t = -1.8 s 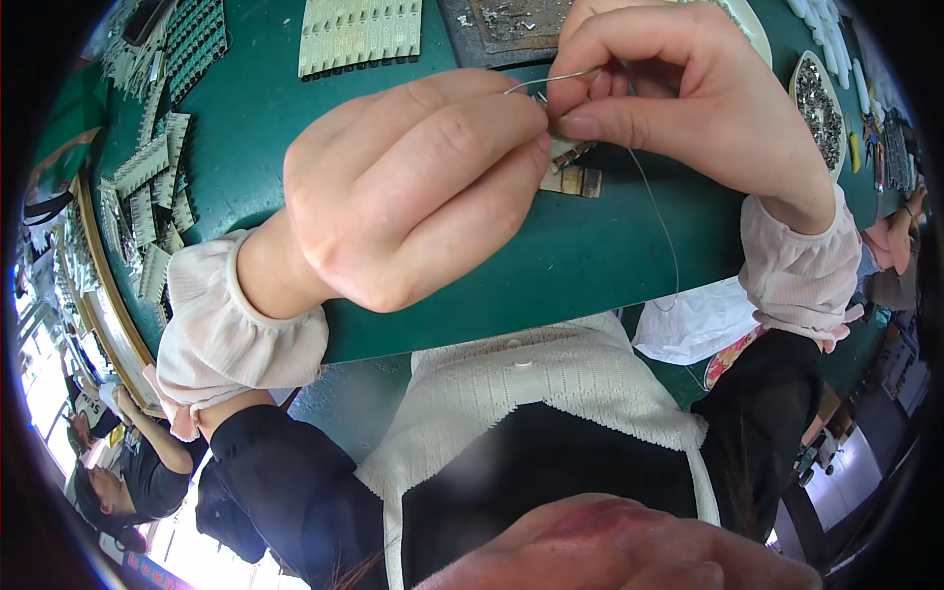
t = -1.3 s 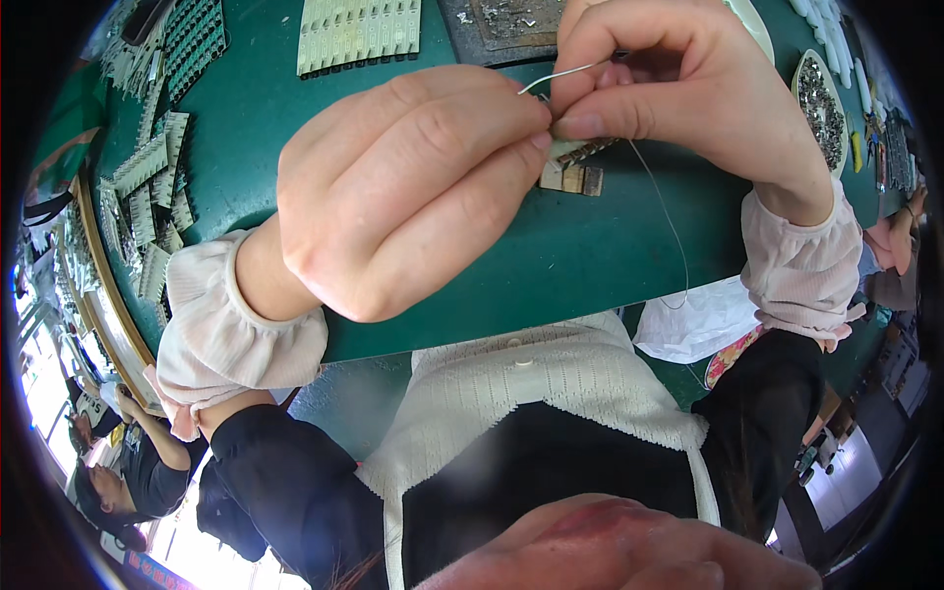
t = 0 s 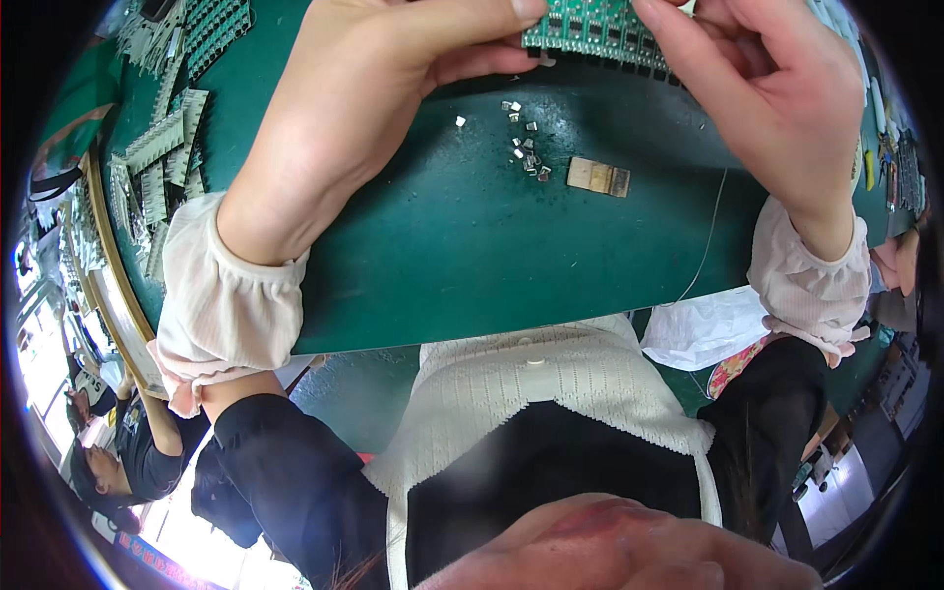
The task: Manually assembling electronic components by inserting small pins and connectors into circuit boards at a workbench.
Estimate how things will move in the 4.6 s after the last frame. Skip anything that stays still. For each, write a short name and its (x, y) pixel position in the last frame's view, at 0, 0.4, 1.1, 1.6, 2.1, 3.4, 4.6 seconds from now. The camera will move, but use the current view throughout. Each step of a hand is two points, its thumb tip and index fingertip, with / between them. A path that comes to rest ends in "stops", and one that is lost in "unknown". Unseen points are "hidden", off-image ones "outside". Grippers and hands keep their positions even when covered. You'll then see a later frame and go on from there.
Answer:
green and cream circuit board strip: (597, 32) (568, 20) (560, 33) (626, 110) (595, 116) (577, 63) (610, 101)
thin solder wire: (721, 192) (716, 190) (711, 190) (734, 146) (748, 161) (690, 188) (695, 183)
left hand: outside/(508, 1) outside outside (521, 118)/(539, 99) (495, 148)/(554, 138) (508, 169)/(576, 121) (534, 142)/(583, 125)
right hand: (669, 18)/(682, 16) (674, 17)/(687, 15) (680, 10)/(688, 2) outside outside/(724, 2) (632, 123)/(630, 100) (635, 97)/(644, 75)

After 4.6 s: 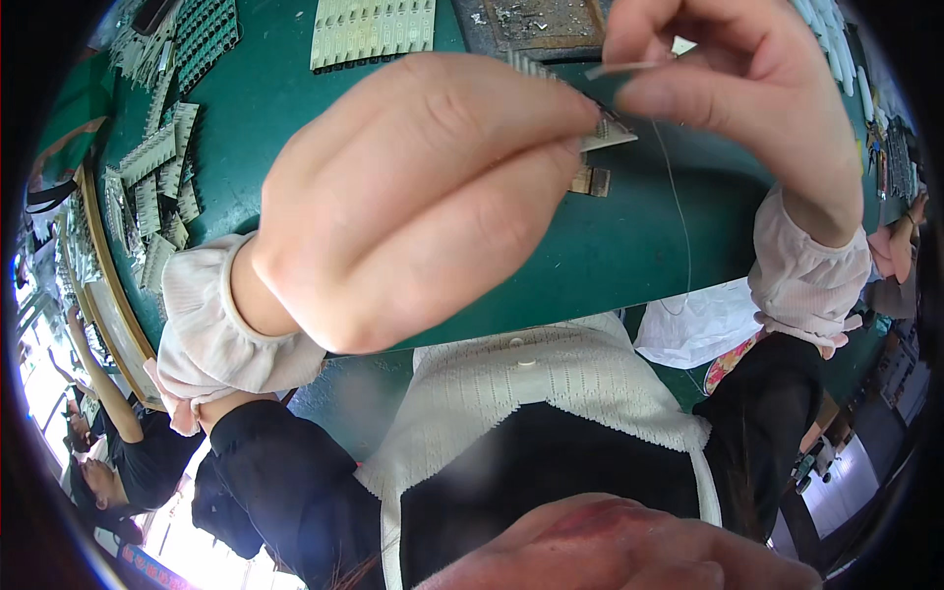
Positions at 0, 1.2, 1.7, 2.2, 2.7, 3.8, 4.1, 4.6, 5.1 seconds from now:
green and cream circuit board strip: (575, 100) (564, 75) (563, 98) (557, 106) (119, 320) (204, 215) stops
thin solder wire: (671, 177) (676, 150) (669, 143) (657, 139) (658, 140) (792, 196) (786, 190) (796, 191) (667, 235)
small wooden jig with metal end: (588, 180) (588, 180) (588, 180) (588, 180) (588, 180) (580, 227) (586, 237) (607, 254) (612, 311)
bunch of small metal connectors: hidden hidden hidden hidden hidden (814, 90) (797, 79) (819, 95) (572, 127)
left hand: (510, 145)/(552, 125) outside (486, 17)/(485, 27) (513, 215)/(536, 193) (142, 164)/(131, 158) (542, 221)/(564, 204) (553, 232)/(568, 214) (568, 243)/(591, 227) (569, 298)/(592, 286)
right hand: (608, 96)/(617, 74) outside outside (623, 7)/(630, 4) (604, 32)/(609, 33) (795, 84)/(806, 70) (787, 85)/(793, 82) (804, 87)/(809, 81) (573, 124)/(573, 103)

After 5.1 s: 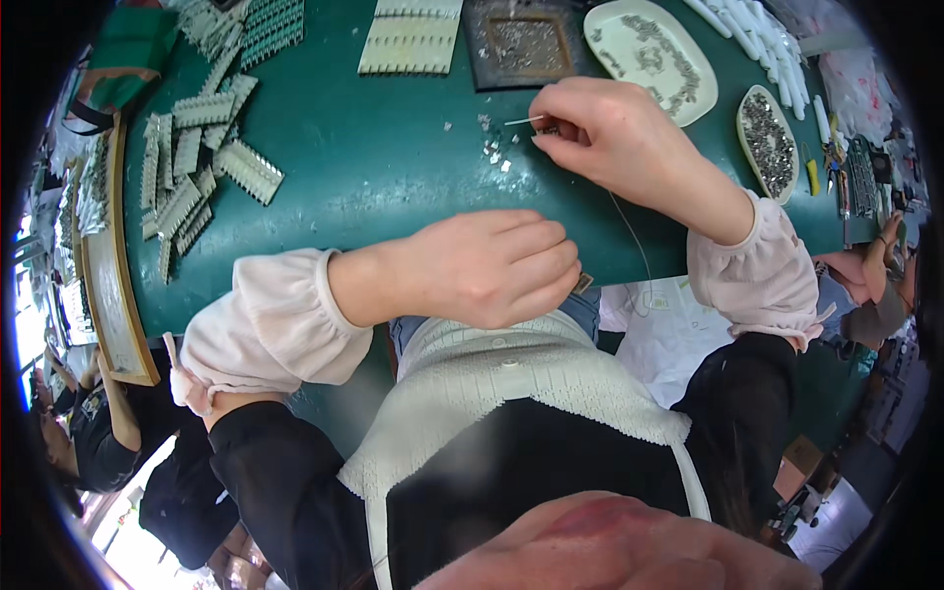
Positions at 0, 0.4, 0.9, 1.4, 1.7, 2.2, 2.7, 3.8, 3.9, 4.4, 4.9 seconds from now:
green and cream circuit board strip: (409, 46) (409, 46) (409, 46) (409, 46) (409, 46) (409, 46) (426, 31) (418, 46) (416, 46) (473, 31) (504, 41)
thin solder wire: (625, 221) (609, 191) (611, 188) (604, 183) (611, 183) (614, 185) (608, 183) (601, 180) (602, 181) (614, 164) (619, 159)
small wooden jig with metal end: (581, 282) (557, 255) (502, 147) (514, 112) (521, 105) (511, 116) (505, 113) (498, 108) (497, 105) (518, 85) (539, 66)
bunch of small metal connectors: (547, 128) (526, 139) stops
left hand: (543, 278)/(563, 262) (519, 271)/(535, 244) (490, 168)/(493, 140) (514, 119)/(518, 114) (509, 110)/(515, 110) (411, 42)/(405, 26) (402, 61)/(424, 38) (407, 75)/(418, 50) (410, 72)/(415, 49) (464, 20)/(459, 44) (505, 36)/(512, 41)
right hand: (549, 134)/(550, 118) (553, 122)/(551, 107) (570, 123)/(568, 109) (547, 126)/(544, 110) (552, 125)/(539, 93) (554, 129)/(531, 95) (547, 128)/(519, 89) (536, 120)/(513, 85) (534, 118)/(515, 84) (553, 101)/(544, 74) (556, 89)/(536, 52)

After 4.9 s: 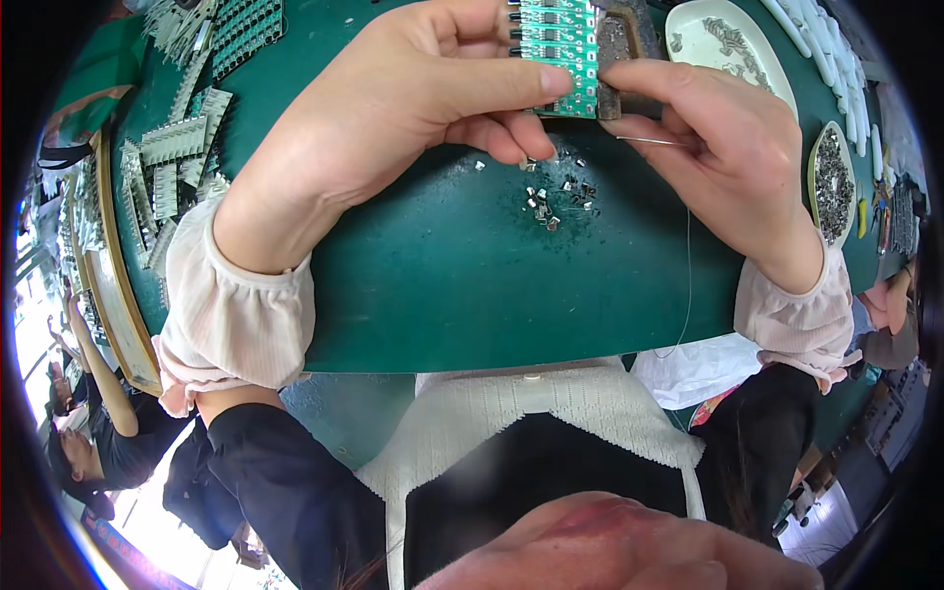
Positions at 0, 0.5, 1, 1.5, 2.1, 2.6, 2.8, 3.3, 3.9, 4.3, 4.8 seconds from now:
green and cream circuit board strip: (556, 52) (551, 56) (559, 34) (570, 30) (562, 41) (554, 51) (544, 54) (544, 64) (557, 74) (545, 75) (558, 73)
thin solder wire: (689, 240) (686, 246) (691, 216) (692, 203) (685, 201) (661, 252) (662, 269) (656, 222) (648, 218) (677, 262) (685, 250)
small wooden jig with metal end: (606, 100) (602, 103) (562, 62) (573, 45) (575, 53) (578, 61) (571, 63) (584, 108) (597, 122) (588, 125) (608, 110)
left hand: (561, 52)/(566, 48) (561, 74)/(562, 67) (551, 25)/(546, 5) (543, 5)/outside outside (544, 20)/outside (533, 38)/outside (545, 85)/(553, 47) (546, 113)/(553, 83) (535, 102)/(545, 86) (565, 92)/(562, 62)
right hand: (620, 120)/(601, 73) (620, 121)/(600, 75) (660, 103)/(661, 70) (663, 73)/(679, 63) (665, 70)/(685, 55) (616, 157)/(606, 132) (598, 161)/(591, 141) (638, 145)/(627, 127) (634, 137)/(624, 111) (615, 129)/(597, 106) (630, 129)/(607, 75)

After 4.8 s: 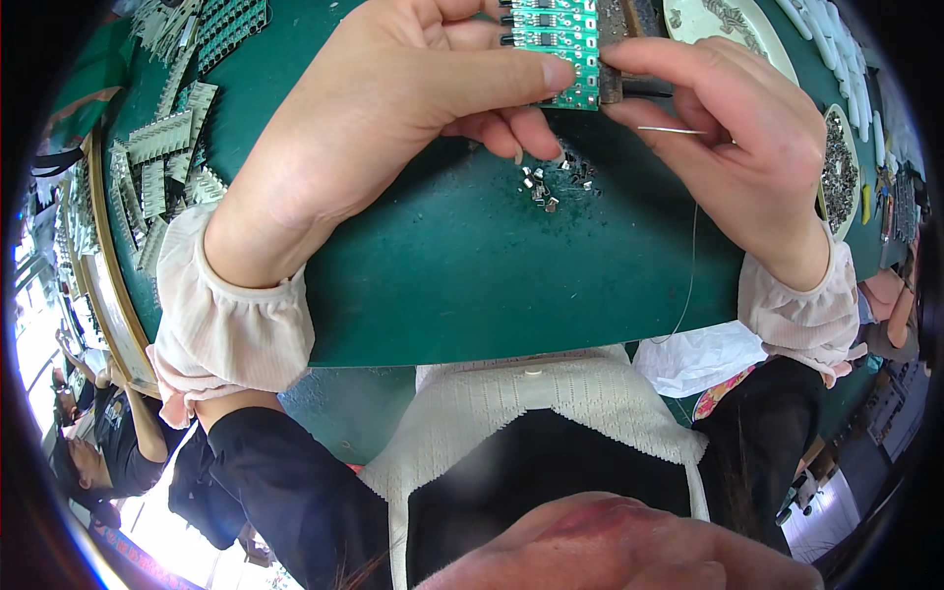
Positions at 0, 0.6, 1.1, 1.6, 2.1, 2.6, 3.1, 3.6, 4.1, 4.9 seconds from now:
green and cream circuit board strip: (555, 47) (560, 25) (578, 17) (568, 19) (564, 41) (546, 50) (573, 66) (556, 63) (572, 65) (569, 37)
thin solder wire: (695, 233) (679, 195) (683, 185) (669, 183) (682, 250) (675, 265) (672, 203) (693, 222) (700, 234) (684, 181)
small wooden jig with metal end: (609, 86) hidden hidden hidden hidden (585, 52) (618, 96) (616, 90) (625, 88) hidden
left hand: (564, 65)/(559, 37) (550, 16)/outside outside outside (546, 16)/outside (539, 40)/outside (575, 62)/(581, 33) (557, 53)/(580, 36) (568, 66)/outside outside
right hand: (632, 106)/(607, 47) (639, 66)/(655, 44) (652, 35)/(670, 24) (632, 23)/(647, 9) (651, 170)/(650, 142) (638, 173)/(624, 157) (628, 115)/(632, 91) (624, 114)/(632, 84) (637, 108)/(633, 56) (652, 36)/(671, 18)

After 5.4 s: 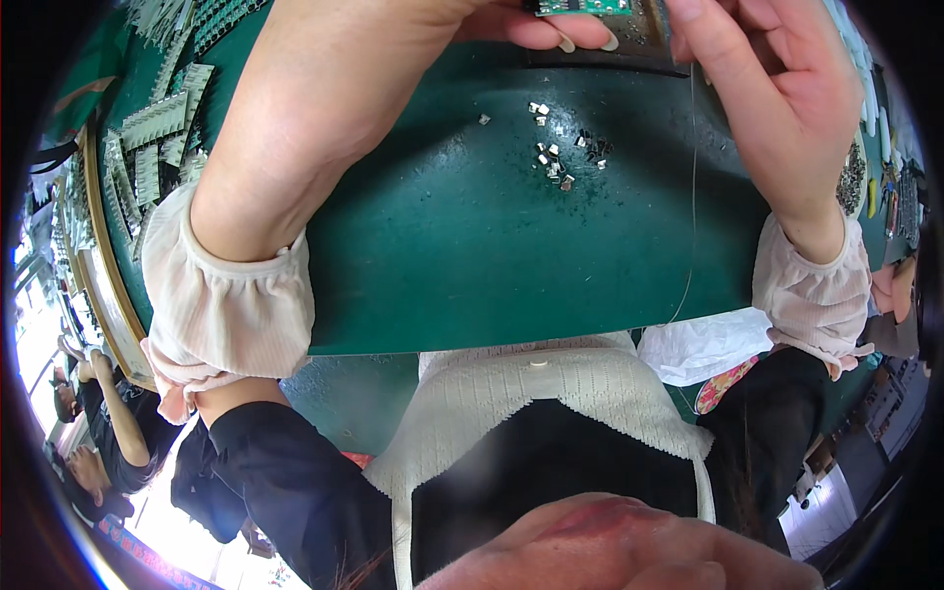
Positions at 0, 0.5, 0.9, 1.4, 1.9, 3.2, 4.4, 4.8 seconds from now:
green and cream circuit board strip: (583, 6) (586, 13) (580, 10) (570, 20) (562, 23) (581, 62) (576, 42) (587, 26)
thin solder wire: (693, 155) (717, 178) (715, 179) (696, 218) (680, 241) (698, 204) (696, 184) (709, 176)
left hand: outside outside outside outside outside (576, 38)/(586, 15) (594, 1)/outside outside
right hand: outside (686, 32)/(696, 15) (674, 42)/(682, 24) (669, 122)/(667, 101) (638, 148)/(632, 126) (636, 76)/(632, 51) (667, 50)/(684, 16) (674, 2)/outside

